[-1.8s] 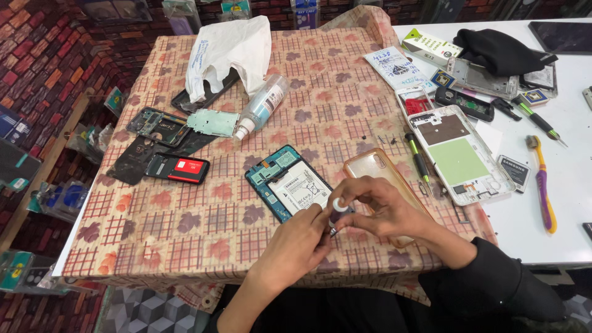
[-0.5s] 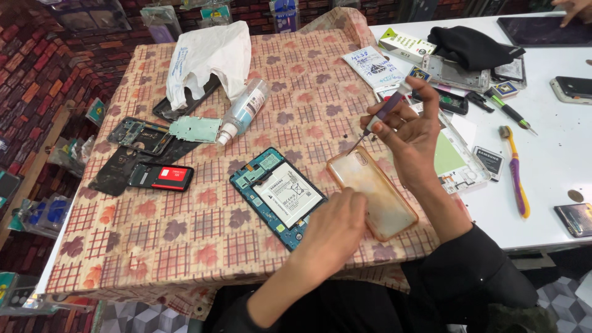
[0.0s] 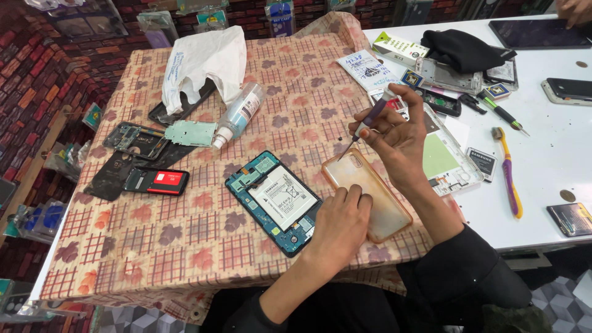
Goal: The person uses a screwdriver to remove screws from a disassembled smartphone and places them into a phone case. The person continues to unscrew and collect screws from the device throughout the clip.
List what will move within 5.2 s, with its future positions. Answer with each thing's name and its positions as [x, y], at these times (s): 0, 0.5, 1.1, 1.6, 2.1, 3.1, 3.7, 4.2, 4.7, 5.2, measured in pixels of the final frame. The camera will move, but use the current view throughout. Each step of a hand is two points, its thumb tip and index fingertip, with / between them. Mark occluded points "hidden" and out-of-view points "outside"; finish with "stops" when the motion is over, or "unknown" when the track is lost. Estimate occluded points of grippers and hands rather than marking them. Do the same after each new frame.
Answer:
purple and white screwdriver: [369, 119] [366, 121] [363, 126] [358, 131] [356, 135] [346, 140] [338, 152] [327, 161] [329, 164] [328, 169]
opened teal smartphone with white battery: [276, 203] [276, 203] [273, 210] [250, 219] [248, 206] [259, 208] [279, 185] [276, 187] [282, 196] [283, 199]
left hand: [358, 221]/[363, 205] [354, 214]/[353, 203] [297, 266]/[305, 250] [289, 219]/[250, 195] [268, 226]/[246, 190] [297, 199]/[279, 170] [312, 193]/[312, 159] [305, 189]/[310, 168] [310, 194]/[312, 181] [306, 198]/[311, 191]
right hand: [362, 132]/[391, 90] [361, 134]/[386, 93] [358, 138]/[381, 96] [353, 142]/[374, 101] [349, 147]/[367, 103] [340, 156]/[354, 111] [333, 170]/[336, 128] [326, 183]/[321, 141] [328, 183]/[325, 141] [327, 188]/[322, 146]

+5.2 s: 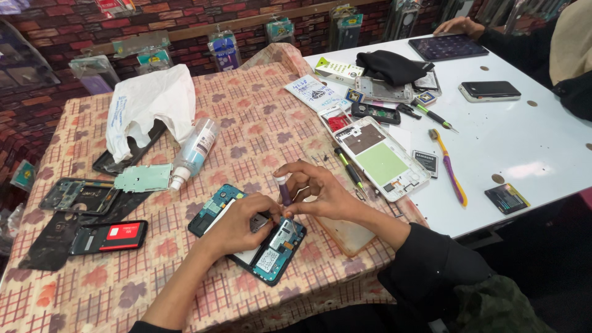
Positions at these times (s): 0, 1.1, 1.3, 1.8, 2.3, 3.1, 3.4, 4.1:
purple and white screwdriver: [285, 196] [287, 209] [286, 213] [291, 214] [289, 213] [284, 217] [292, 218] [293, 221]
left hand: [270, 227]/[274, 220] [279, 243]/[281, 225] [279, 242]/[280, 225] [283, 237]/[280, 224] [284, 237]/[281, 223] [283, 237]/[278, 227] [288, 246]/[290, 230] [295, 248]/[287, 235]
right hand: [288, 214]/[276, 175] [291, 222]/[281, 189] [291, 227]/[284, 196] [295, 228]/[290, 197] [293, 229]/[288, 197] [296, 227]/[281, 206] [298, 232]/[292, 210] [301, 226]/[297, 209]

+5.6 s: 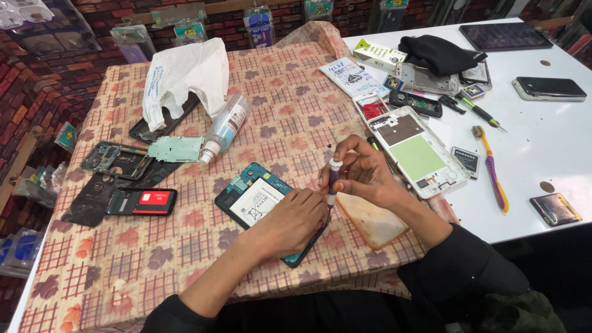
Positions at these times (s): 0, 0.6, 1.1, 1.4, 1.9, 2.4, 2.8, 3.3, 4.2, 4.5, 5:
purple and white screwdriver: [333, 183] [333, 182] [335, 180] [335, 179] [334, 185] [334, 184] [333, 182] [333, 184] [328, 172] [329, 171] [325, 176]
left hand: [320, 225]/[321, 213] [311, 230]/[317, 214] [310, 233]/[317, 212] [312, 230]/[319, 214] [316, 230]/[315, 226] [319, 226]/[319, 215] [322, 229]/[321, 218] [322, 225]/[325, 209] [312, 206]/[311, 198] stops
right hand: [339, 186]/[339, 159] [338, 185]/[341, 158] [338, 182]/[342, 155] [338, 181]/[342, 156] [337, 184]/[340, 156] [336, 183]/[338, 157] [336, 184]/[338, 157] [335, 185]/[338, 158] [326, 182]/[336, 159] [326, 181]/[337, 158] [323, 185]/[334, 162]

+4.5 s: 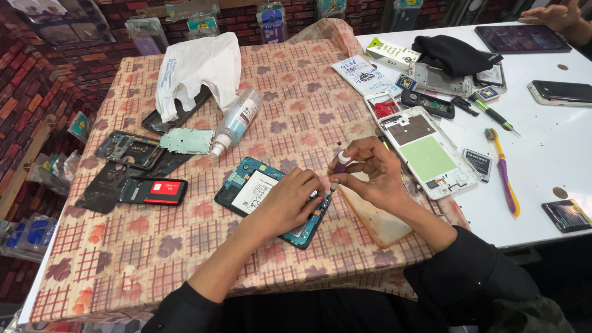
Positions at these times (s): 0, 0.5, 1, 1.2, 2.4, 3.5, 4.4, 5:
purple and white screwdriver: [339, 167] [335, 172] [332, 181] [331, 187] [325, 181] [336, 160] [341, 153] [343, 151]
left hand: [320, 202]/[318, 194] [321, 201]/[319, 191] [319, 203]/[318, 196] [318, 205]/[319, 198] [319, 207]/[319, 199] [324, 203]/[322, 191] [313, 211]/[322, 190] [312, 208]/[320, 192]
right hand: [336, 177]/[348, 155] [334, 181]/[345, 159] [335, 188]/[340, 171] [334, 197]/[340, 179] [328, 192]/[327, 163] [337, 170]/[346, 140] [342, 160]/[355, 129] [344, 158]/[358, 126]

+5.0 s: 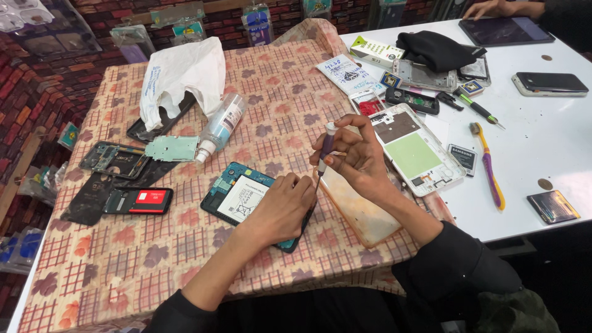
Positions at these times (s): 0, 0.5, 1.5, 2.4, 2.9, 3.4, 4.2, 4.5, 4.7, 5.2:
purple and white screwdriver: [325, 153] [329, 148] [370, 111] [358, 118] [368, 115] [457, 83] [346, 200] [319, 208] [317, 214] [316, 214]
clear orange-tinted phone case: [359, 202] [359, 202] [359, 202] [346, 184] [338, 177] [340, 176] [331, 177] stops
left hand: [299, 211]/[306, 193] [303, 206]/[310, 190] [349, 184]/[345, 170] [350, 226]/[356, 180] [343, 213]/[343, 165] [336, 204]/[334, 158] [281, 245]/[304, 205] [284, 241]/[300, 208] [291, 231]/[300, 209] [291, 233]/[298, 213]
right hand: [325, 159]/[338, 127] [329, 155]/[343, 123] [371, 113]/[399, 83] [356, 122]/[381, 92] [366, 115]/[391, 88] [444, 93]/[466, 63] [344, 208]/[369, 181] [315, 217]/[335, 194] [313, 220]/[333, 198] [310, 222]/[330, 200]

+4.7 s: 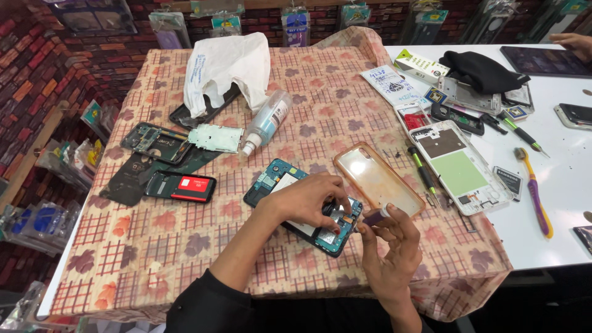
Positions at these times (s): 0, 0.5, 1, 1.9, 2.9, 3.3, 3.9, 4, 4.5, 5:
purple and white screwdriver: [372, 219] [371, 220] [353, 210] [355, 214] [435, 213] [450, 218] [454, 217] [455, 218] [455, 219] [447, 221]
left hand: [335, 233]/[345, 213] [335, 235]/[341, 216] [334, 232]/[342, 214] [336, 235]/[332, 221] [339, 238]/[339, 225] [330, 235]/[342, 217] [379, 192]/[378, 184] [375, 190]/[374, 182] [377, 187]/[373, 173] [316, 236]/[338, 189]
right hand: [365, 225]/[392, 205] [362, 227]/[390, 207] [344, 225]/[360, 195] [347, 228]/[363, 200] [420, 215]/[471, 209] [448, 223]/[495, 208] [451, 225]/[490, 207] [452, 225]/[491, 207] [453, 225]/[495, 211] [444, 227]/[490, 213]

